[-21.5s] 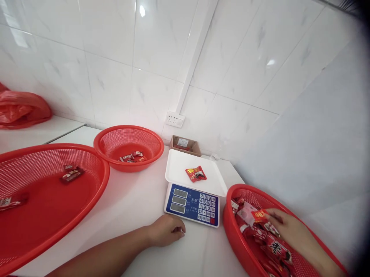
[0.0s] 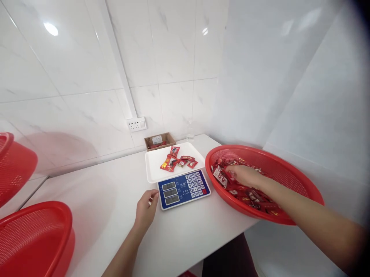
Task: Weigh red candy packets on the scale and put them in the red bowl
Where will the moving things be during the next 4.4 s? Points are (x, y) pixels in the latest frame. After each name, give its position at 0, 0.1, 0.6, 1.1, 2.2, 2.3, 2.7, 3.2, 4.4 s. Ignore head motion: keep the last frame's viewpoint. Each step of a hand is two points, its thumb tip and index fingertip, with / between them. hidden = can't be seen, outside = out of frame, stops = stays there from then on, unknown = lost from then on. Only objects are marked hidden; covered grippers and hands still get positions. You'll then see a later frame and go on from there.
red perforated plastic basket: (32, 245) (32, 245) (32, 245) (32, 245) (86, 212) (104, 191) (106, 183) stops
pink candy packet: hidden (233, 171) (244, 203) (191, 230) (196, 228) stops
red and yellow candy packet: (169, 163) (169, 163) (169, 163) (169, 163) (169, 163) (169, 163) (169, 163) (156, 157) (130, 180)
left hand: (158, 194)/(160, 193) (158, 197)/(161, 196) (171, 206)/(172, 203) (193, 226)/(194, 231) (121, 218)/(126, 197) (127, 211)/(130, 192) (171, 170)/(167, 156) (153, 161)/(157, 151) (198, 160)/(190, 156)

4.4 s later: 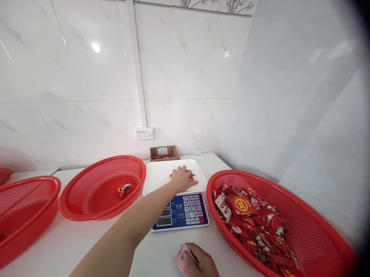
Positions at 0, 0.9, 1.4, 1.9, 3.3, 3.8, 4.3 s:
pink candy packet: (183, 261) (184, 262) (184, 260) (185, 260) (188, 170) (182, 175) (182, 175)
bunch of red candy packets: (188, 176) (130, 163) (123, 179) (115, 197) stops
left hand: (199, 181)/(192, 175) (138, 165)/(134, 164) (159, 176)/(163, 169) (150, 173)/(158, 170) (165, 246)/(170, 245) (166, 247)/(170, 246) (164, 243)/(167, 242)
right hand: (184, 250)/(181, 257) (183, 250)/(182, 259) (183, 250)/(181, 257) (183, 250)/(181, 256) (181, 176)/(189, 160) (238, 237)/(227, 216) unknown

